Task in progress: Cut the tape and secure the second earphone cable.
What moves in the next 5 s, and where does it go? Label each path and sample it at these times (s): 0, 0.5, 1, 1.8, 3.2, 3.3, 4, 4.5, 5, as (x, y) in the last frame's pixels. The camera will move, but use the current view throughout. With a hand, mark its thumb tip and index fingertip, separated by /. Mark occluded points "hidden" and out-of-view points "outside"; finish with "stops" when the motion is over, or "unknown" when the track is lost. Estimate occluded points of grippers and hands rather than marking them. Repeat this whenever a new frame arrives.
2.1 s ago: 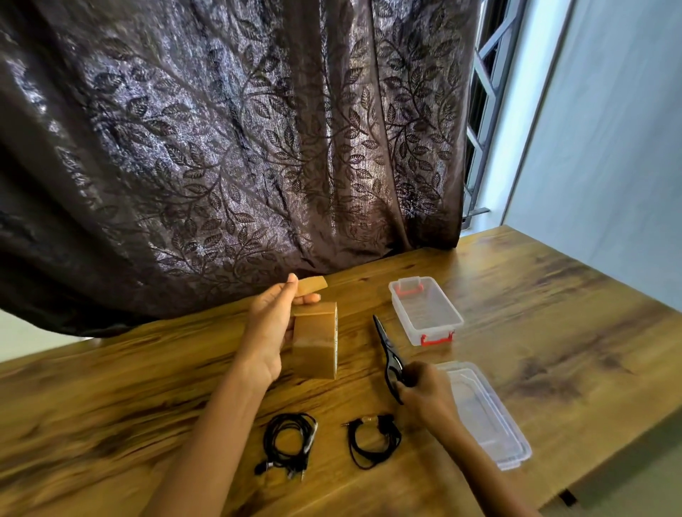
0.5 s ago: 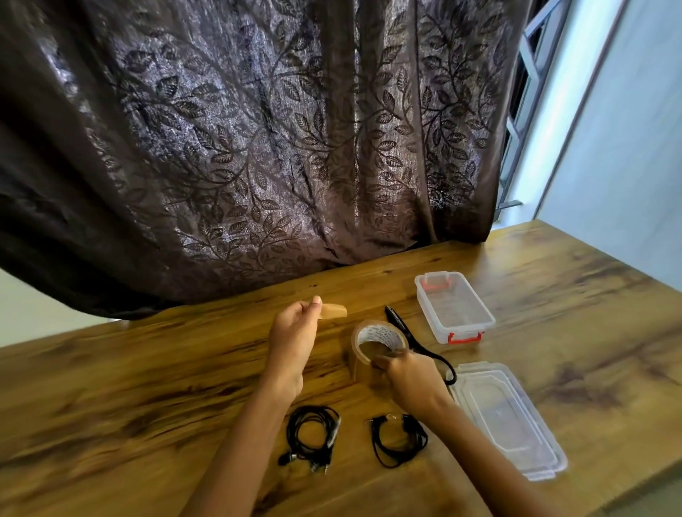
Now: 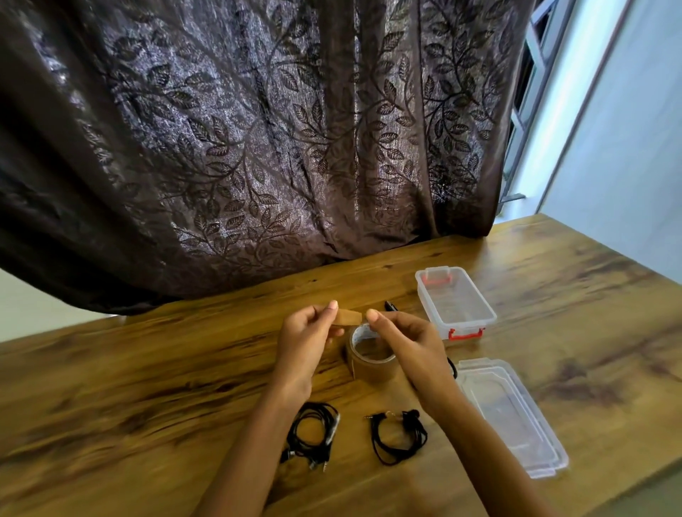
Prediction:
strip of brown tape: (350, 318) (374, 332) (332, 387) (330, 401) (385, 340) (385, 340) (379, 350) (394, 359) (404, 346)
black earphone cable with silver piece: (313, 433) (313, 433) (312, 432) (316, 439) (359, 381) (359, 381) (361, 379) (379, 385) (399, 378)
left hand: (335, 300)/(345, 308) (331, 322)/(326, 316) (310, 410)/(292, 382) (308, 409)/(306, 402) (369, 351)/(375, 340) (370, 349)/(376, 339) (366, 345)/(374, 337) (379, 355)/(385, 341) (395, 360)/(396, 339)
right hand: (371, 316)/(363, 322) (386, 334)/(380, 341) (341, 391)/(336, 400) (338, 404)/(331, 410) (386, 362)/(387, 363) (386, 362)/(384, 357) (371, 388)/(379, 341) (400, 359)/(399, 352) (407, 356)/(406, 331)

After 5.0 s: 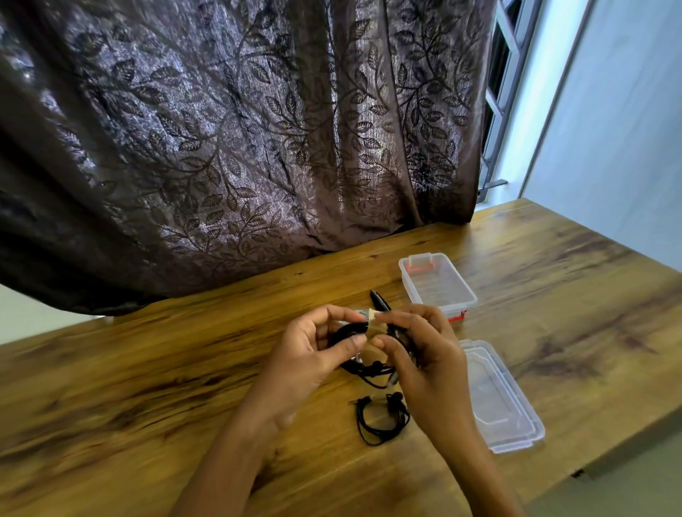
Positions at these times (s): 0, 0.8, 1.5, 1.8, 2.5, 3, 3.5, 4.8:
strip of brown tape: (375, 326) (387, 331) (374, 335) (373, 342) (367, 338) (367, 339) (367, 347) (373, 343)
black earphone cable with silver piece: (367, 355) (376, 363) (368, 370) (369, 378) (363, 369) (364, 364) (360, 373) (363, 376)
left hand: (367, 340)/(368, 320) (376, 344)/(379, 334) (362, 343)/(360, 338) (361, 348)/(357, 348) (356, 339)/(351, 342) (358, 340)/(353, 341) (357, 341)/(352, 338) (363, 342)/(359, 343)
right hand: (378, 335)/(376, 311) (379, 346)/(401, 309) (372, 359)/(395, 303) (369, 375)/(373, 326) (362, 361)/(384, 311) (377, 348)/(362, 321) (368, 351)/(352, 364) (359, 349)/(362, 336)

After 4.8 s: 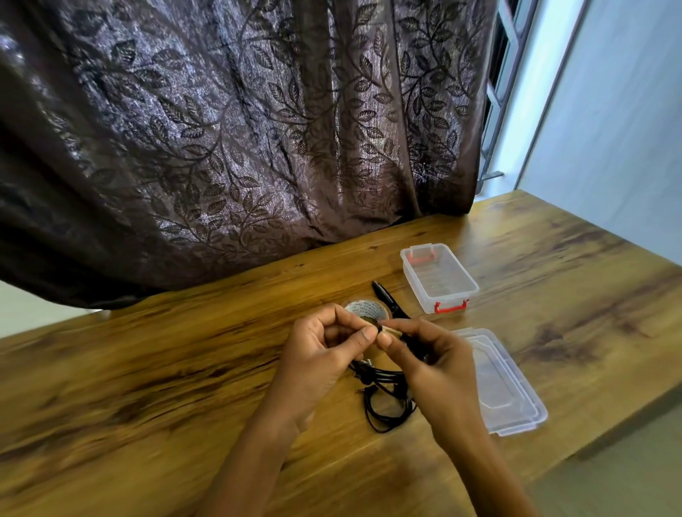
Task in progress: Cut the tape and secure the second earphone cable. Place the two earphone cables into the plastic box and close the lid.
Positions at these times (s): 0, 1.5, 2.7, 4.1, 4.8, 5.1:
strip of brown tape: (387, 330) (315, 361) (315, 363) hidden (270, 287) (257, 292)
black earphone cable with silver piece: (378, 362) (316, 382) (308, 379) (311, 382) (266, 309) (257, 312)
clear plastic box with red latches: (439, 278) (439, 278) (438, 271) (262, 320) stops
left hand: (378, 329)/(374, 330) (301, 364)/(299, 357) (427, 292)/(437, 281) (243, 345)/(251, 344) (246, 345)/(250, 351) (246, 344)/(243, 350)
right hand: (375, 336)/(378, 323) (336, 369)/(326, 361) (470, 283)/(466, 284) (332, 367)/(326, 365) (282, 286)/(276, 278) (269, 288)/(262, 283)

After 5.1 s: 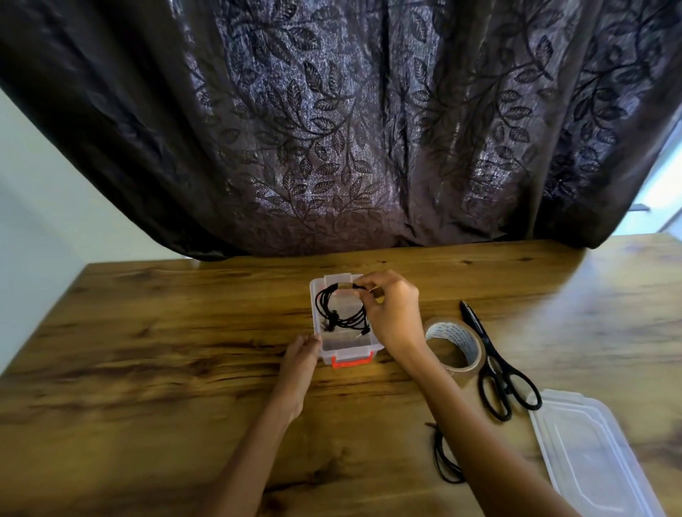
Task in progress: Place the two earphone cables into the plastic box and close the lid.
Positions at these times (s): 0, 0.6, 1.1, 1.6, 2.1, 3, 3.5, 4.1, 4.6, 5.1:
black earphone cable with silver piece: (342, 308) (335, 324) (333, 327) (343, 331) stops
black earphone cable: (448, 455) (448, 455) (448, 455) (448, 455) (457, 455) (343, 309) (333, 311) (341, 308) stops
clear plastic lid: (591, 456) (591, 456) (591, 456) (591, 456) (591, 456) (591, 456) (591, 456) (591, 456) (599, 460) (615, 486)
right hand: (361, 288)/(356, 280) (350, 335)/(345, 333) (359, 337)/(337, 329) (459, 387)/(451, 377) (472, 441)/(477, 421) (351, 297)/(355, 300) (353, 306)/(349, 298) (421, 342)/(416, 335) (526, 442)/(605, 427) (546, 464)/(626, 444)

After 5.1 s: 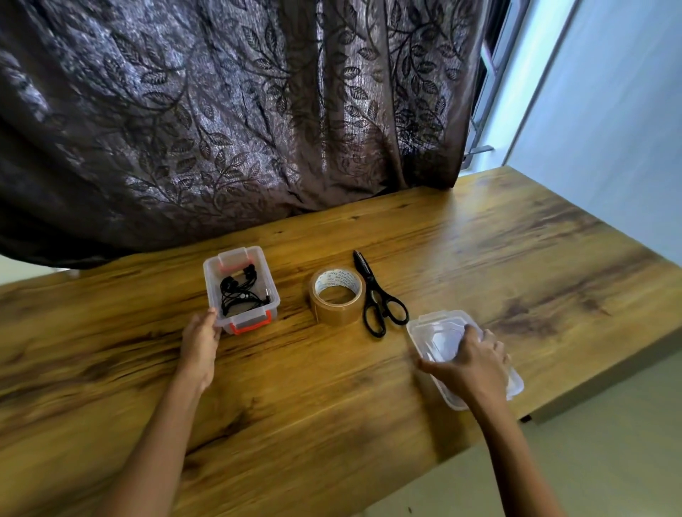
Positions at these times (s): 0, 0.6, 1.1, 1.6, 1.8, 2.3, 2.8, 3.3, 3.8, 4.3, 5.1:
clear plastic lid: (460, 355) (402, 317) (279, 264) (249, 287) (249, 288) (244, 285) (244, 285) (246, 286) (246, 284) (245, 285) (252, 286)
left hand: (213, 311)/(220, 305) (217, 311)/(224, 308) (218, 309)/(228, 313) (216, 309)/(228, 312) (214, 306)/(223, 304) (217, 301)/(224, 309) (221, 304)/(227, 311) stops
right hand: (417, 357)/(470, 325) (367, 327)/(405, 292) (260, 251)/(262, 254) (269, 262)/(263, 270) (273, 276)/(265, 271) (269, 275)/(264, 267) (273, 299)/(261, 283) (274, 319)/(267, 297) (268, 320)/(270, 297) (256, 316)/(263, 297) (250, 242)/(250, 252)

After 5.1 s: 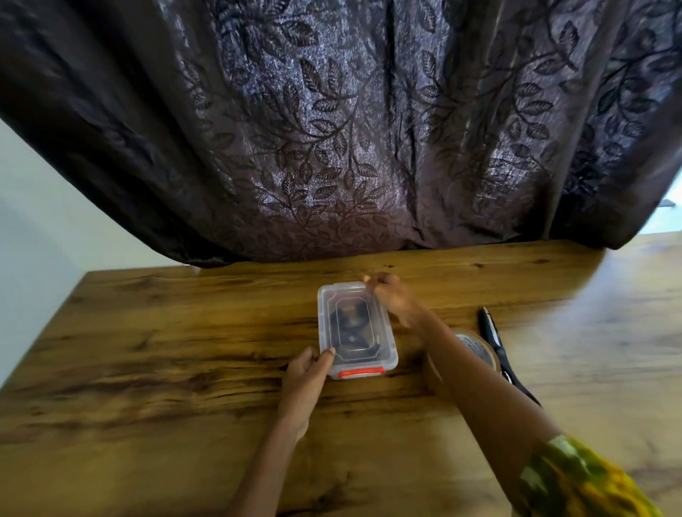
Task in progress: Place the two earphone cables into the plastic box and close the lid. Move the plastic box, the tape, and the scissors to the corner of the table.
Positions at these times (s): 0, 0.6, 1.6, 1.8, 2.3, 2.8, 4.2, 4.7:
brown tape roll: (472, 357) (472, 357) (472, 357) (472, 357) (472, 357) (472, 357) (450, 358) (407, 365)
black scissors: (500, 352) (500, 352) (500, 352) (500, 352) hidden hidden (502, 372) (485, 383)
clear plastic box with red latches: (357, 332) (356, 330) (262, 362) (115, 375) outside outside (51, 437) (51, 437)
clear plastic lid: (357, 326) (357, 326) (281, 342) (162, 351) outside outside hidden (38, 392)
left hand: (332, 347)/(334, 358) (332, 344)/(335, 354) (265, 352)/(271, 369) (153, 362)/(162, 381) outside outside (477, 400)/(457, 363) (421, 408)/(417, 393)
right hand: (365, 278)/(362, 289) (369, 280)/(353, 283) (328, 346)/(325, 321) (230, 361)/(236, 326) (36, 395)/(60, 360) outside/(45, 359) (482, 412)/(523, 387) (465, 428)/(495, 400)

